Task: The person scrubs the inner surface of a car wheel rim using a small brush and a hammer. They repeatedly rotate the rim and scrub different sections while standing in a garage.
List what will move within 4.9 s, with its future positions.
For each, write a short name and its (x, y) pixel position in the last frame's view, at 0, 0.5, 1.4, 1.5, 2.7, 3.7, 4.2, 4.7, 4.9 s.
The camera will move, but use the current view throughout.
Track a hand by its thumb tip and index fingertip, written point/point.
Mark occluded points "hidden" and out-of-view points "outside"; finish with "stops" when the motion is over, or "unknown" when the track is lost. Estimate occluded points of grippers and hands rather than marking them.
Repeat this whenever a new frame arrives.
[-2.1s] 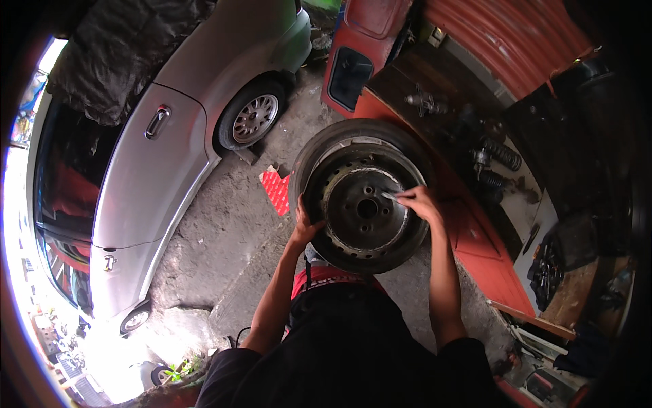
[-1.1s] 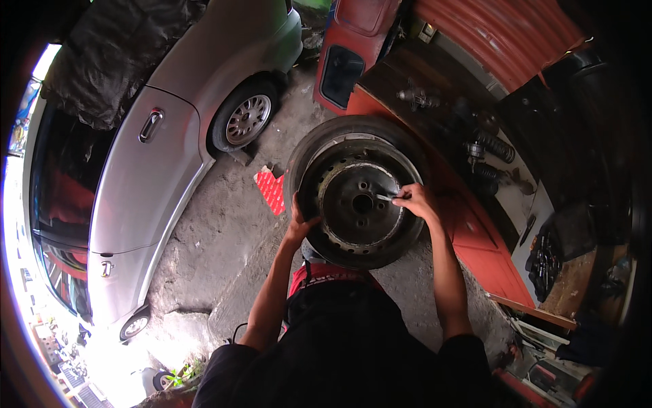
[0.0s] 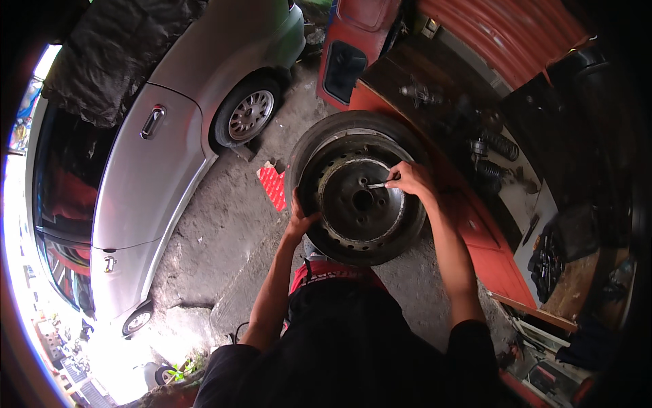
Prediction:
small hammer with dark handle: (390, 183) (391, 182) (362, 197) (363, 196) (445, 253) (517, 241) (517, 236) stops
left hand: (322, 217)/(295, 188) (320, 216)/(294, 188) (321, 218)/(297, 190) (321, 219)/(297, 191) (440, 245)/(439, 242) (519, 231)/(518, 231) (519, 229)/(516, 228) (525, 232)/(520, 233) (524, 232)/(518, 235)
right hand: (390, 188)/(394, 181) (384, 188)/(388, 182) (362, 199)/(367, 193) (360, 200)/(366, 194) (448, 266)/(454, 258) (523, 267)/(521, 264) (514, 237)/(515, 234) (510, 225)/(516, 223) (510, 225)/(516, 223)

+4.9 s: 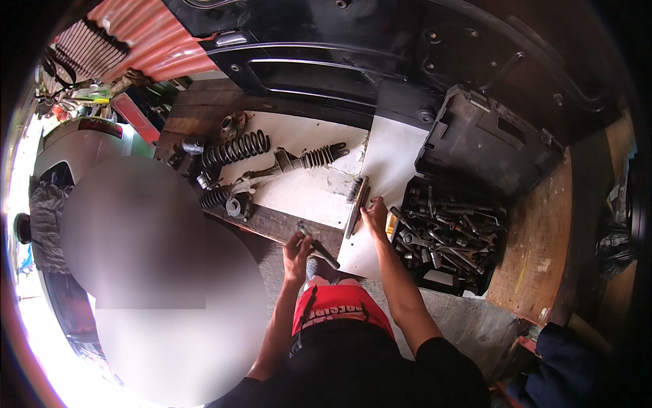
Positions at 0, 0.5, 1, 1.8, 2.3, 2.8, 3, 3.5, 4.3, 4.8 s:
small hammer with dark handle: (316, 244) (312, 250) (256, 277) (184, 345) (154, 332) (134, 302) (131, 298) (130, 297) (139, 290) (146, 283)
small wooden-handled brush: (364, 206) (367, 209) (306, 238) (163, 332) (131, 318) (124, 300) (120, 301) (119, 300) (131, 296) (140, 274)
dark steel wheel rim: (147, 277) (147, 277) (147, 277) (147, 277) (147, 277) (147, 277) (147, 277) (147, 277) (147, 277) (164, 272)
left hand: (309, 236)/(310, 240) (302, 242)/(304, 243) (245, 270)/(247, 267) (181, 336)/(185, 333) (151, 324)/(154, 325) (135, 297)/(138, 300) (132, 295)/(135, 297) (131, 294)/(134, 296) (142, 287)/(145, 290) (148, 280)/(144, 276)
right hand: (360, 208)/(372, 199) (362, 203)/(369, 203) (313, 221)/(319, 220) (177, 312)/(179, 307) (143, 306)/(146, 303) (142, 288)/(145, 286) (138, 290)/(140, 288) (136, 291)/(139, 290) (150, 289)/(151, 289) (154, 266)/(156, 264)

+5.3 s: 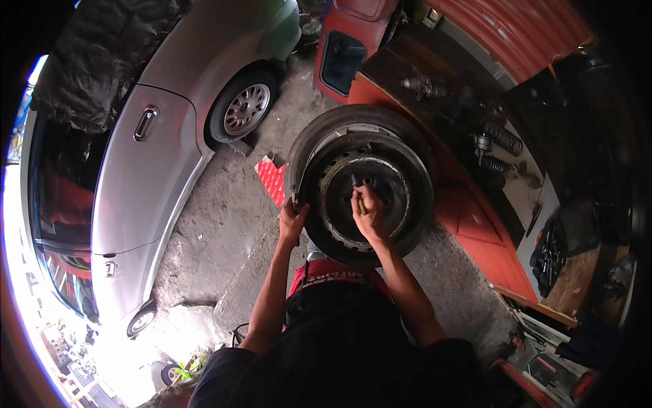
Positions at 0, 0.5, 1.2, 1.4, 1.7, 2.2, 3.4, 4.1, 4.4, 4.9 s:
small hammer with dark handle: (294, 210) (294, 212) (296, 217) (298, 217) (296, 219) (297, 220) (294, 220) (296, 224) (291, 218) (295, 223)
small wooden-handled brush: (359, 195) (360, 194) (355, 205) (370, 200) (376, 197) (367, 201) (356, 193) (379, 185) (378, 186) (357, 196)
left hand: (307, 206)/(297, 197) (305, 206)/(298, 198) (312, 218)/(296, 203) (313, 218)/(299, 203) (310, 218)/(296, 204) (311, 218)/(297, 205) (310, 222)/(298, 202) (309, 217)/(306, 214) (296, 212)/(298, 206) (299, 215)/(302, 212)
right hand: (356, 193)/(356, 190) (356, 194)/(357, 191) (353, 205)/(352, 200) (366, 196)/(366, 191) (370, 194)/(369, 191) (364, 198)/(362, 194) (352, 196)/(348, 191) (375, 182)/(370, 177) (372, 183)/(369, 178) (355, 194)/(350, 190)

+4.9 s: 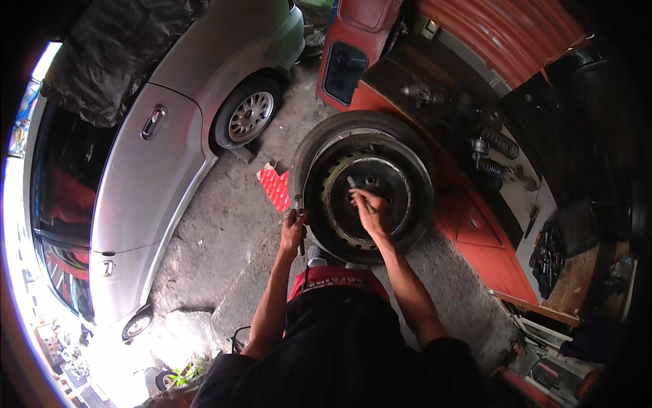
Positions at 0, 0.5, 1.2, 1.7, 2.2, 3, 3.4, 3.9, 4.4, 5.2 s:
small hammer with dark handle: (300, 222) (296, 226) (296, 232) (297, 233) (296, 232) (295, 245) (294, 241) (275, 251) (281, 252) (283, 243)
small wooden-handled brush: (361, 196) (368, 199) (362, 196) (371, 196) (373, 195) (370, 194) (369, 194) (361, 184) (355, 203) (390, 193)
left hand: (303, 215)/(306, 212) (300, 217)/(302, 216) (300, 224)/(304, 223) (301, 225)/(305, 223) (300, 225)/(303, 224) (298, 236)/(301, 234) (297, 233)/(300, 232) (274, 242)/(277, 236) (280, 243)/(284, 238) (286, 234)/(290, 230)
right hand: (359, 194)/(354, 190) (365, 197)/(359, 192) (358, 199)/(351, 190) (365, 198)/(360, 189) (365, 194)/(359, 193) (366, 194)/(358, 193) (364, 193)/(356, 192) (363, 180)/(354, 177) (348, 198)/(343, 199) (390, 189)/(382, 185)

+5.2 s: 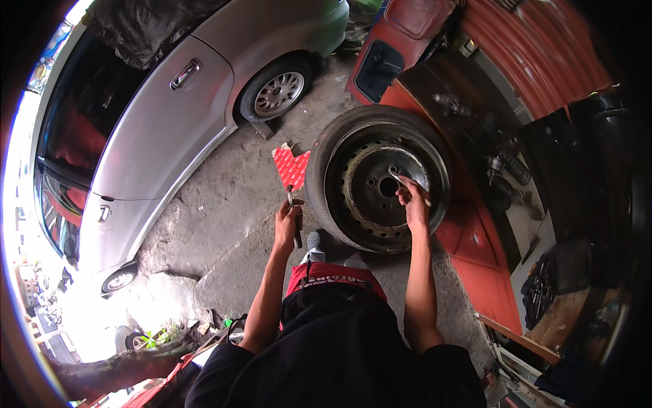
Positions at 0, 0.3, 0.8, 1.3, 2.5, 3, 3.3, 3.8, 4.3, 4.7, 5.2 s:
small hammer with dark handle: (293, 215) (299, 215) (302, 220) (315, 249) (343, 261) (339, 258) (337, 259) (335, 256) (330, 255) (328, 254) (336, 228)
small wooden-handled brush: (407, 187) (397, 189) (390, 179) (388, 171) (384, 161) (379, 166) (381, 163) (369, 181) (374, 179) (373, 188) (386, 211)
left hand: (298, 206)/(302, 203) (303, 206)/(307, 204) (307, 211)/(311, 209) (318, 237)/(322, 233) (341, 248)/(343, 243) (336, 244)/(338, 239) (334, 246)/(337, 240) (332, 242)/(334, 237) (328, 241)/(331, 236) (323, 240)/(329, 234) (331, 226)/(338, 224)
right hand: (408, 182)/(400, 178) (392, 185)/(395, 185) (381, 177)/(382, 178) (381, 171)/(383, 171) (377, 164)/(380, 164) (376, 168)/(379, 168) (376, 168)/(379, 167) (371, 177)/(373, 177) (374, 175)/(377, 176) (371, 188)/(373, 187) (400, 208)/(384, 209)

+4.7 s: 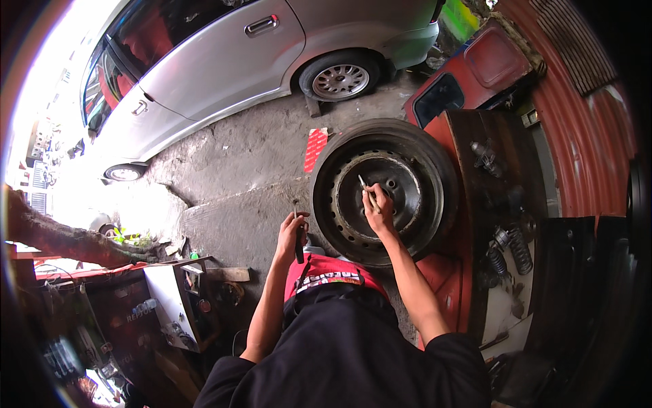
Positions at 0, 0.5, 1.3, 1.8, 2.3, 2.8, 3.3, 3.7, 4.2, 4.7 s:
small hammer with dark handle: (297, 231) (316, 212) (398, 217) (395, 196) (394, 205) (389, 204) (390, 198) (391, 196) (385, 206) (383, 205)
small wooden-handled brush: (369, 194) (371, 222) (374, 214) stops
left hand: (299, 215)/(307, 214) (312, 207)/(319, 209) (348, 193)/(350, 192) (335, 182)/(330, 158) (329, 184)/(326, 161) (329, 187)/(325, 163) (329, 186)/(326, 162) (331, 183)/(329, 157) (351, 188)/(342, 147) (351, 191)/(337, 148)
right hand: (366, 192)/(369, 193) (384, 225)/(369, 218) (396, 227)/(402, 213) (392, 204)/(394, 194) (389, 208)/(394, 198) (384, 209)/(391, 200) (385, 205)/(391, 196) (386, 203)/(392, 196) (380, 212)/(388, 199) (380, 210)/(384, 205)

